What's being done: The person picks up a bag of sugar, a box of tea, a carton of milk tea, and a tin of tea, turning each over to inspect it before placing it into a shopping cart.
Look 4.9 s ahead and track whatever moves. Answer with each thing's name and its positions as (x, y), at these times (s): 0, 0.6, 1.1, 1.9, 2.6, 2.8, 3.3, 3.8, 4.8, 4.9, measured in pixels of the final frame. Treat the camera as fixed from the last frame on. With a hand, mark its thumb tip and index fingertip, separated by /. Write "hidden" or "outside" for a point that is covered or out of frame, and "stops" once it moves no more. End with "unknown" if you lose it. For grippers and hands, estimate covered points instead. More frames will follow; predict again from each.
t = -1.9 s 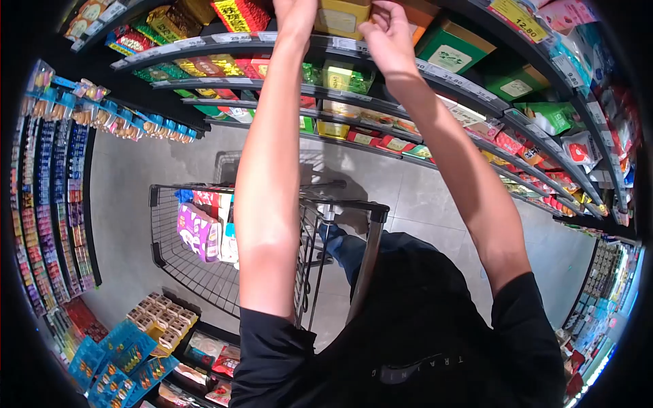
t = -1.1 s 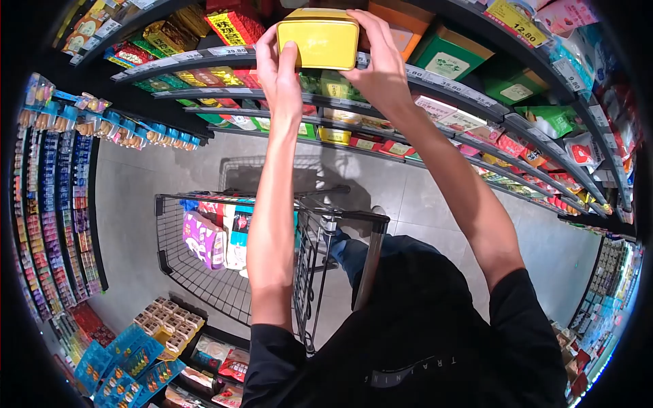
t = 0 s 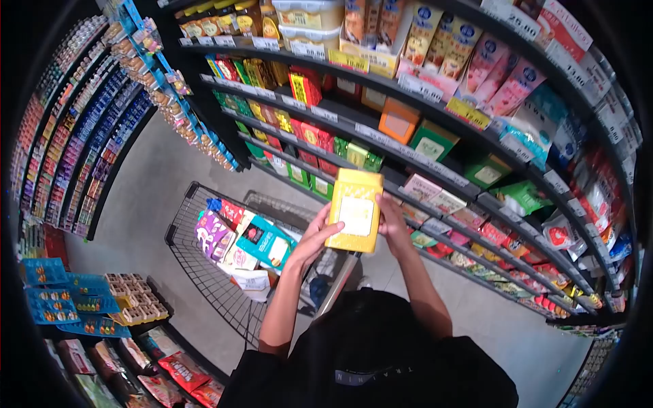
yellow tea tin: (354, 210) (376, 208) (375, 215) (212, 243) (226, 268) (224, 267) (247, 255) (258, 254) (256, 260) (256, 260)
black wire shopping cart: (245, 260) (245, 260) (245, 260) (245, 260) (245, 260) (245, 260) (245, 260) (245, 260) (260, 261) (266, 261)
left hand: (344, 225)/(340, 201) (364, 200)/(365, 195) (361, 209)/(363, 202) (208, 251)/(191, 248) (216, 279)/(213, 257) (212, 277)/(212, 255) (235, 256)/(237, 256) (246, 257)/(234, 259) (344, 269)/(339, 257) (348, 270)/(344, 259)
right hand: (380, 197)/(371, 197) (405, 200)/(396, 194) (404, 208)/(396, 201) (269, 242)/(266, 220) (290, 258)/(284, 245) (291, 258)/(285, 246) (291, 257)/(286, 246) (291, 259)/(288, 250) (351, 274)/(345, 264) (354, 276)/(347, 264)

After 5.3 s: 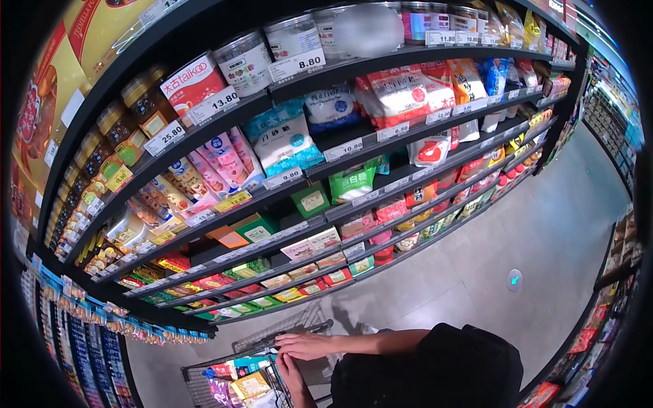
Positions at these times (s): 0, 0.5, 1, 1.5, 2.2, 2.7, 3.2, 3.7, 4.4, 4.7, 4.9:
black wire shopping cart: (241, 386) (241, 388) (247, 395) (266, 397) (329, 383) (356, 375) (364, 371) (365, 371) (361, 373) stops
left hand: (285, 356)/(285, 350) (301, 364)/(285, 352) (304, 367)/(292, 356) (331, 366)/(317, 356) (387, 348)/(377, 346) (413, 331)/(407, 330) (419, 311)/(398, 308) (416, 314)/(396, 307) (414, 313)/(393, 309) stops
right hand: (290, 355)/(282, 351) (319, 353)/(316, 348) (293, 363)/(284, 339) (320, 364)/(311, 339) (387, 337)/(371, 321) (410, 322)/(392, 308) (416, 313)/(402, 303) (418, 312)/(402, 301) stops

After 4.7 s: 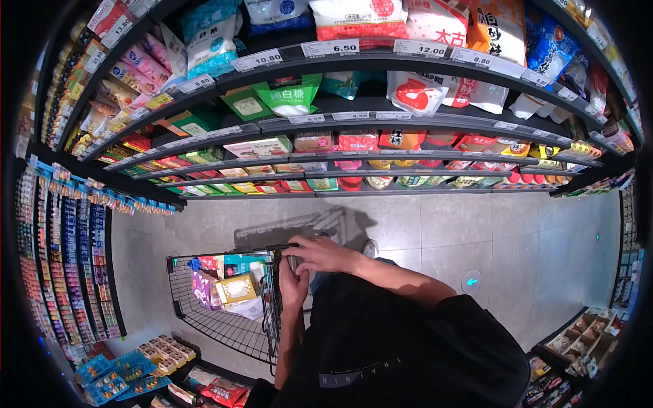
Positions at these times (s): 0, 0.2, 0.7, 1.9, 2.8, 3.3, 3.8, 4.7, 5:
black wire shopping cart: (228, 298) (228, 300) (226, 299) (227, 319) (328, 354) (418, 319) (421, 330) (446, 329) (456, 327)
left hand: (305, 268)/(287, 252) (305, 269)/(287, 253) (301, 269)/(284, 253) (319, 279)/(310, 269) (383, 335)/(382, 334) (426, 330)/(411, 326) (445, 330)/(428, 328) (481, 308)/(471, 307) (489, 303)/(479, 302)
right hand: (300, 273)/(286, 252) (300, 273)/(287, 254) (301, 267)/(285, 251) (311, 270)/(304, 258) (382, 301)/(385, 296) (428, 301)/(421, 287) (466, 301)/(458, 284) unknown

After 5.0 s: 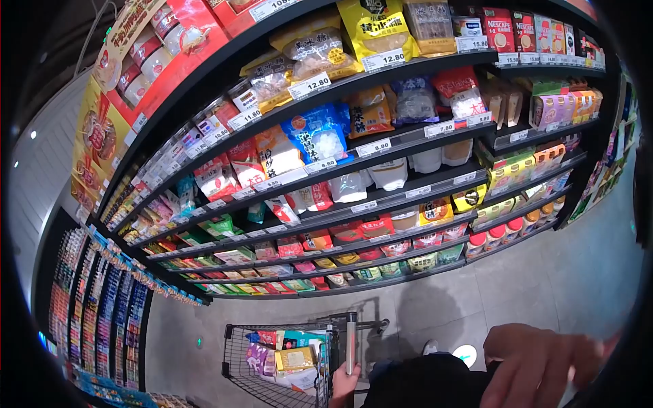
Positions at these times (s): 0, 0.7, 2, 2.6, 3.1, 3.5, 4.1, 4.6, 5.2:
blue bag of rock sugar: (316, 134) (316, 134) (316, 134) (316, 134) (316, 134) (316, 134) (321, 137) (322, 131) (347, 211)
black wire shopping cart: (286, 362) (285, 365) (293, 363) (287, 357) (281, 354) (272, 347) stops
left hand: (359, 365)/(355, 364) (360, 364)/(356, 363) (360, 342)/(347, 334) (343, 337)/(352, 336) (338, 329)/(340, 328) (291, 183)/(286, 176) (309, 146)/(307, 144) (300, 121)/(303, 124) (349, 227)/(339, 214)

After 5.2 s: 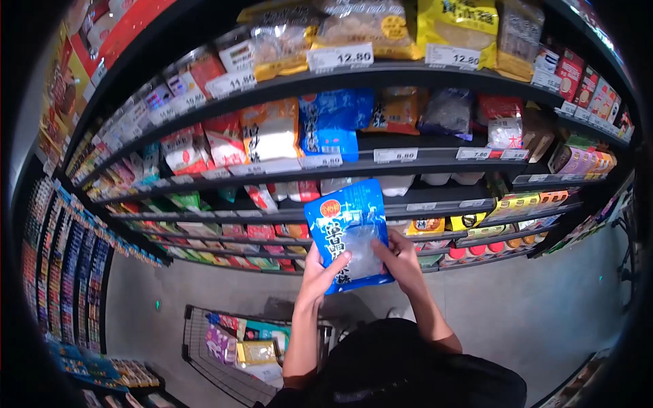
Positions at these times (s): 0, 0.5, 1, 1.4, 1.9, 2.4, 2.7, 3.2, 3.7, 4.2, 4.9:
blue bag of rock sugar: (350, 236) (350, 267) (350, 272) (342, 274) (306, 290) (236, 348) (206, 375) (246, 373) (233, 369) (274, 359) (274, 359)
black wire shopping cart: (247, 353) (247, 353) (247, 353) (247, 353) (247, 353) (247, 353) (247, 353) (215, 357) (211, 357) (209, 356) (222, 355)
left hand: (349, 253)/(336, 231) (349, 288)/(337, 266) (353, 298)/(343, 277) (349, 307)/(335, 282) (312, 320)/(299, 294) (249, 359)/(242, 353) (212, 385)/(211, 382) (236, 368)/(227, 365) (239, 374)/(232, 374) (263, 390)/(263, 387) (250, 384)/(250, 384)
right hand: (373, 241)/(374, 240) (367, 276)/(368, 267) (372, 282)/(371, 269) (362, 289)/(363, 275) (329, 298)/(327, 283) (275, 337)/(270, 325) (284, 350)/(276, 343) (283, 345)/(279, 343) (281, 345)/(275, 344) (268, 345)/(268, 342) (260, 342)/(259, 337)

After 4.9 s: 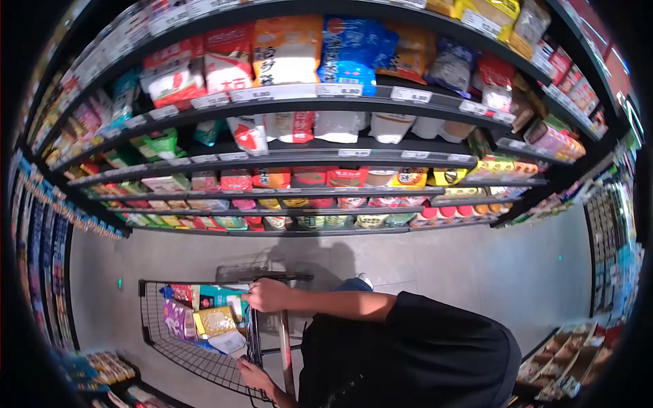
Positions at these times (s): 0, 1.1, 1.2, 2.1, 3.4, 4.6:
black wire shopping cart: (207, 328) (276, 333) (287, 331) (387, 336) (447, 309) hidden
left hand: (241, 361)/(240, 360) (322, 362)/(322, 364) (337, 360)/(336, 361) (480, 342)/(474, 340) (520, 289)/(517, 294) unknown
right hand: (253, 305)/(251, 299) (362, 307)/(362, 307) (376, 303)/(376, 303) (476, 299)/(477, 297) (521, 277)/(520, 275) unknown

